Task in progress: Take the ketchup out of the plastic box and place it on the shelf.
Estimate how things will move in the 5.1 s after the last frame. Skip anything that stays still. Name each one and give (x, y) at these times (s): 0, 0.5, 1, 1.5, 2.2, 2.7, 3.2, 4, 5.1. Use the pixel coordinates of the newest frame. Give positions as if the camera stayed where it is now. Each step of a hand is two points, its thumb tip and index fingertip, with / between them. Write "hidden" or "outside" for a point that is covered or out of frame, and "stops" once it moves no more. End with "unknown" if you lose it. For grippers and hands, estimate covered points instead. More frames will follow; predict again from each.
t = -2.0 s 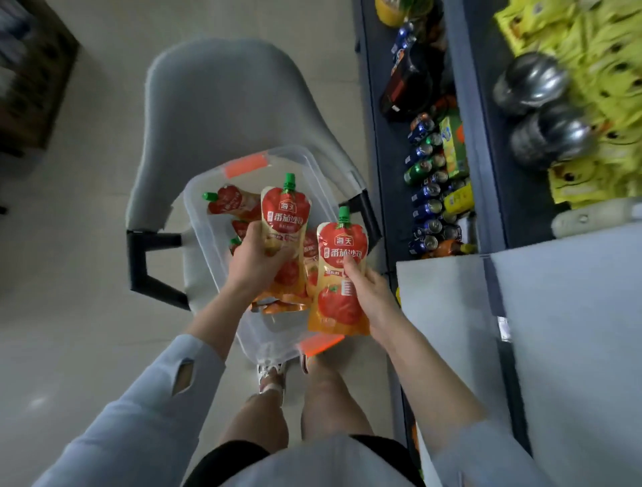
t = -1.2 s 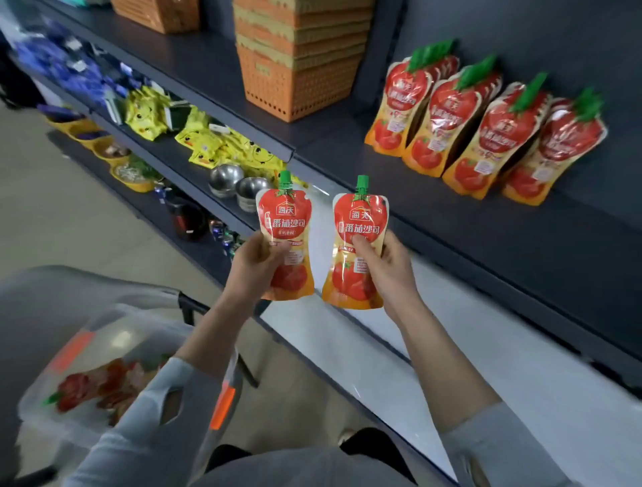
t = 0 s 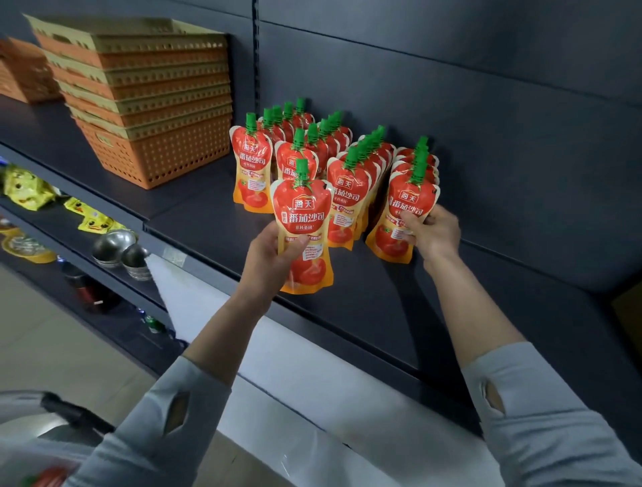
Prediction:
red ketchup pouch with green cap: (403, 215) (401, 209) (411, 197) (411, 197) hidden hidden hidden hidden hidden
red ketchup pouch with green cap: (303, 234) (320, 240) (355, 249) (399, 226) (392, 218) (393, 218) (400, 208) stops
left hand: (305, 235)/(303, 222) (322, 241)/(317, 228) (358, 253)/(353, 236) (371, 280)/(370, 254) (378, 280)/(376, 245) (378, 281)/(375, 246) (312, 286)/(319, 265) outside outside
right hand: (401, 210)/(409, 203) (408, 204)/(427, 195) (374, 210)/(374, 215) (422, 199)/(419, 198) (414, 191)/(413, 187) (413, 198)/(414, 188) (397, 245)/(404, 232) outside outside

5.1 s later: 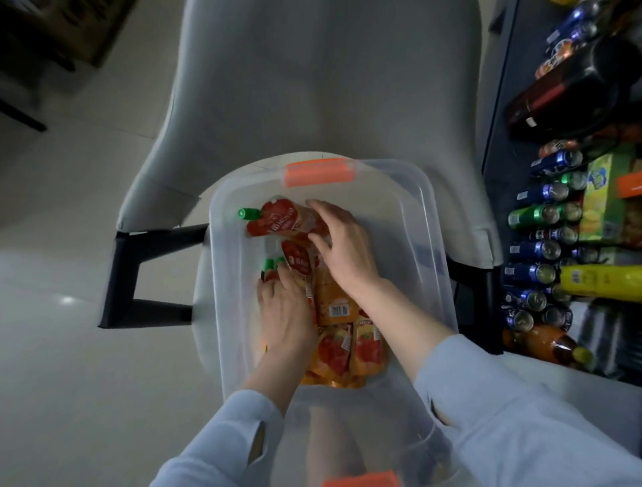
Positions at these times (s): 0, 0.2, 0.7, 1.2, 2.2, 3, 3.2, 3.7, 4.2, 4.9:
red ketchup pouch with green cap: (289, 219) (291, 238) (369, 292) outside hidden hidden hidden hidden hidden hidden
red ketchup pouch with green cap: (299, 273) (299, 273) (310, 318) (350, 393) hidden hidden hidden hidden hidden hidden
left hand: (299, 294)/(275, 261) (314, 329)/(294, 287) (313, 341)/(306, 318) (368, 461)/(371, 399) unknown
right hand: (312, 236)/(311, 205) (295, 246)/(298, 225) (359, 274)/(368, 260) (475, 422)/(463, 401) unknown

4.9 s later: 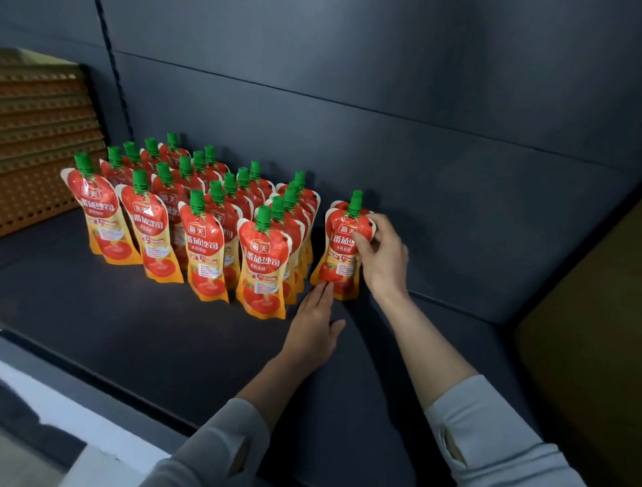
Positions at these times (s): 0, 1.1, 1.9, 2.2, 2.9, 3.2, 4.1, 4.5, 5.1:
red ketchup pouch with green cap: hidden hidden outside outside outside outside outside outside (221, 455)
red ketchup pouch with green cap: hidden hidden outside outside outside outside outside outside (135, 403)
left hand: (343, 317)/(329, 276) (211, 392)/(225, 370) outside outside outside outside outside outside (151, 371)/(155, 351)
right hand: (353, 231)/(362, 216) (298, 336)/(300, 325) outside outside outside outside outside outside (291, 329)/(300, 321)

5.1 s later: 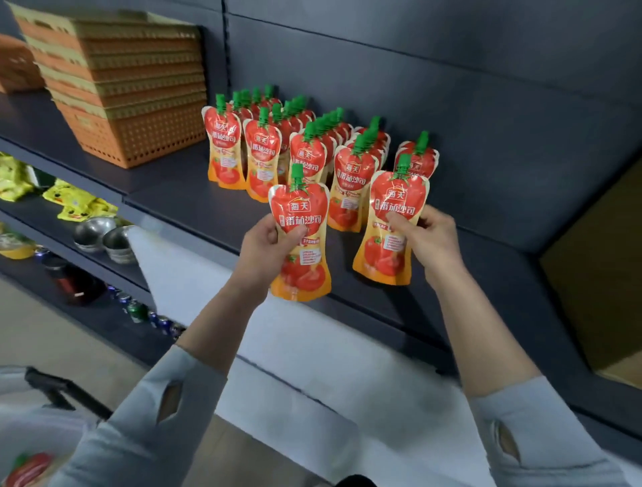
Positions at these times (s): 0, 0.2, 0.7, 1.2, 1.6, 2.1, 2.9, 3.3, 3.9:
red ketchup pouch with green cap: (391, 226) (422, 209) (411, 186) (433, 166) (433, 166) (433, 166) hidden hidden hidden
red ketchup pouch with green cap: (300, 240) (316, 230) (328, 225) (350, 232) (385, 234) (407, 209) (402, 198) (398, 194) (398, 194)
left hand: (304, 227)/(301, 219) (320, 217)/(315, 208) (333, 211)/(327, 203) (355, 220)/(350, 209) (391, 226)/(386, 216) (389, 258)/(384, 228) (384, 249)/(379, 220) (268, 262)/(271, 238) outside
right hand: (387, 213)/(392, 210) (415, 202)/(416, 200) (403, 185)/(407, 184) (428, 174)/(441, 168) (397, 198)/(401, 200) (421, 181)/(426, 174) (414, 188)/(429, 160) (339, 239)/(345, 219) (8, 470)/(11, 449)

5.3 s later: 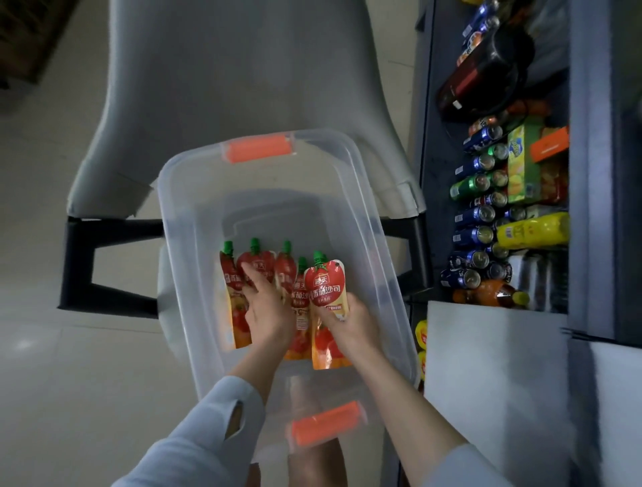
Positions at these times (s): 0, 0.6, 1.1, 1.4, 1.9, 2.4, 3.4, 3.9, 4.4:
red ketchup pouch with green cap: (328, 312) outside hidden hidden hidden hidden hidden hidden hidden
red ketchup pouch with green cap: (286, 291) (287, 420) hidden hidden hidden hidden hidden hidden hidden
left hand: (281, 303)/(244, 260) (310, 399)/(297, 386) unknown
right hand: (317, 304)/(326, 301) (421, 418)/(407, 386) unknown

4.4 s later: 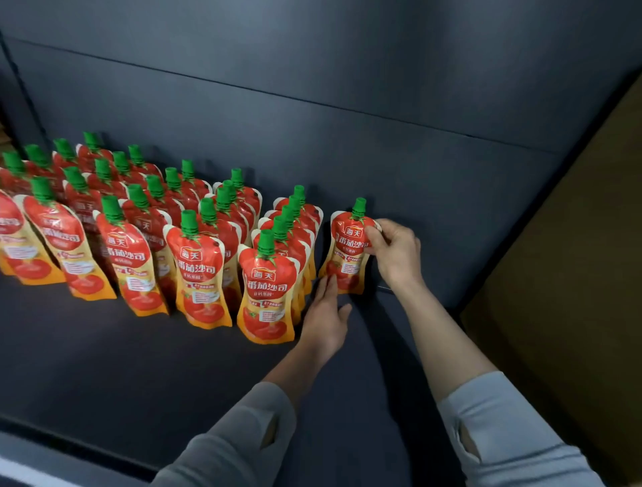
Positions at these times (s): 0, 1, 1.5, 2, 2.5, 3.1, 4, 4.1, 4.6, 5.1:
red ketchup pouch with green cap: hidden hidden outside outside outside outside outside outside outside (266, 402)
red ketchup pouch with green cap: hidden hidden outside outside outside outside outside outside outside (128, 402)
left hand: (347, 302)/(329, 270) (268, 406)/(283, 377) outside outside outside outside outside outside outside (124, 408)/(139, 377)
right hand: (367, 226)/(361, 229) (326, 334)/(326, 322) outside outside outside outside outside outside outside (249, 387)/(264, 365)

